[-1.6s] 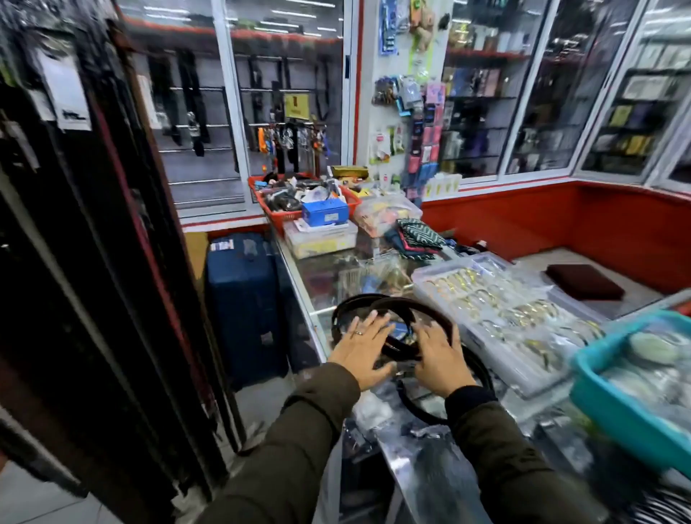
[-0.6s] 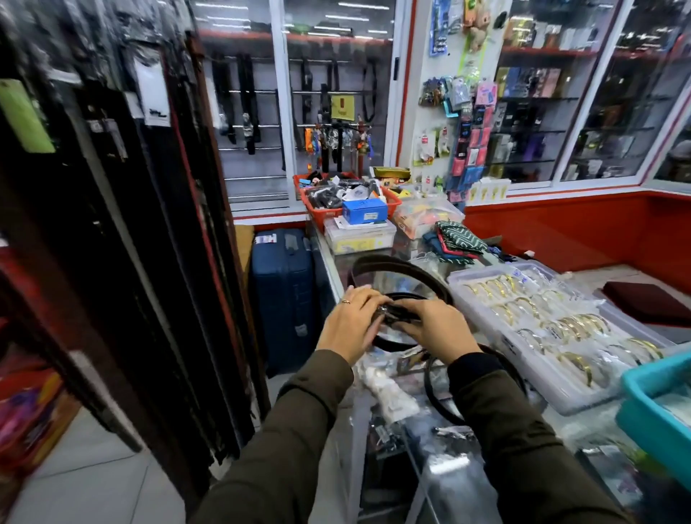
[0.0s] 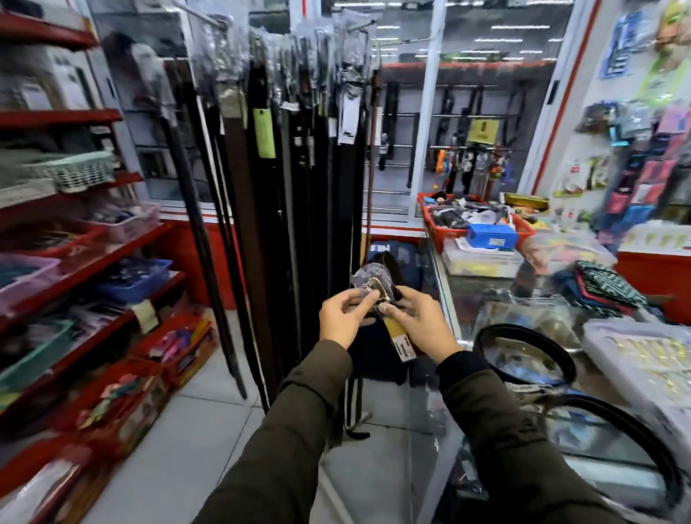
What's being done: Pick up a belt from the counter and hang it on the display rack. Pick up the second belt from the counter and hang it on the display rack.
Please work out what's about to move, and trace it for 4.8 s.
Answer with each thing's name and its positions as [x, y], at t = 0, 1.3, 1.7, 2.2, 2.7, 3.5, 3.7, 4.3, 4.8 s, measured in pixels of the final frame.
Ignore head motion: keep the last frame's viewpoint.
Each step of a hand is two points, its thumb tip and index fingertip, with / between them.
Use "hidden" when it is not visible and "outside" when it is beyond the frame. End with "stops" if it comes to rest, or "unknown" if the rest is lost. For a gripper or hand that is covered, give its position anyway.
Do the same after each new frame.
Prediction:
dark brown belt with yellow tag: [384, 300] [227, 214] [223, 216] [232, 218] [225, 239] stops
black belt with yellow tag: [599, 454] [599, 454] [599, 454] [599, 454] [599, 454] [599, 454] [605, 451] [545, 445] [398, 412]
left hand: [374, 296]/[369, 297] [167, 45]/[175, 47] [169, 27]/[177, 40] [196, 84]/[177, 58] [344, 240]/[339, 210] [561, 471]/[563, 418] [569, 486]/[571, 459] [473, 429]/[487, 414] [371, 375]/[374, 371]
right hand: [379, 309]/[378, 293] [190, 48]/[202, 41] [185, 33]/[199, 35] [250, 98]/[242, 91] [366, 239]/[375, 213] [596, 472]/[583, 440] [592, 505]/[581, 481] [493, 468]/[504, 456] [378, 388]/[389, 378]

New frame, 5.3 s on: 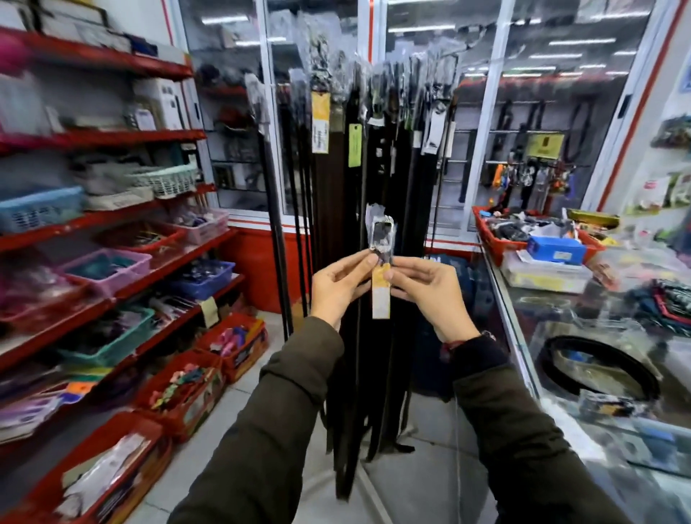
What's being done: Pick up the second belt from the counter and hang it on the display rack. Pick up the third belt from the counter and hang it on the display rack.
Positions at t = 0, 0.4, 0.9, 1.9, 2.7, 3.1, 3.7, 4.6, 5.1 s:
black belt with yellow tag: [367, 351] [338, 266] [320, 226] [332, 217] stops
black belt with silver buckle: [597, 371] [597, 371] [597, 371] [597, 371] [597, 371] [601, 373] [540, 342] [460, 273] [468, 207]
left hand: [374, 262]/[374, 254] [324, 129]/[322, 117] [308, 64]/[307, 67] [417, 197]/[415, 169] [586, 392]/[580, 359] [579, 392]/[573, 383] [510, 311]/[496, 299] [456, 183]/[452, 182] [474, 69]/[466, 73]
right hand: [388, 276]/[389, 263] [342, 136]/[346, 124] [324, 75]/[329, 70] [448, 201]/[456, 174] [617, 405]/[608, 380] [609, 405]/[601, 401] [528, 334]/[533, 324] [474, 196]/[470, 188] [486, 84]/[480, 84]

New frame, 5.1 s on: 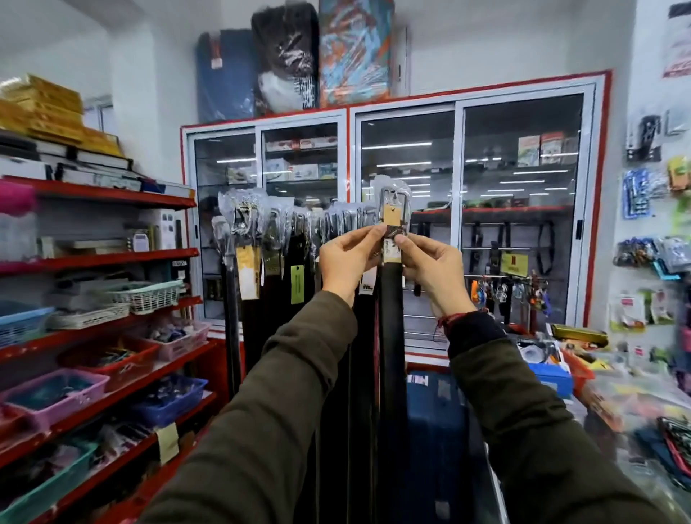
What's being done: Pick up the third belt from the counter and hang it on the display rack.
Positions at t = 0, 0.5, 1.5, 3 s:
black belt with silver buckle: [392, 362] [390, 351] [365, 341] [365, 341]
left hand: [382, 230]/[380, 230] [384, 234]/[381, 240] [361, 283]/[363, 248] [261, 286]/[248, 244]
right hand: [397, 241]/[398, 237] [396, 243]/[394, 246] [386, 293]/[384, 247] [275, 280]/[274, 238]

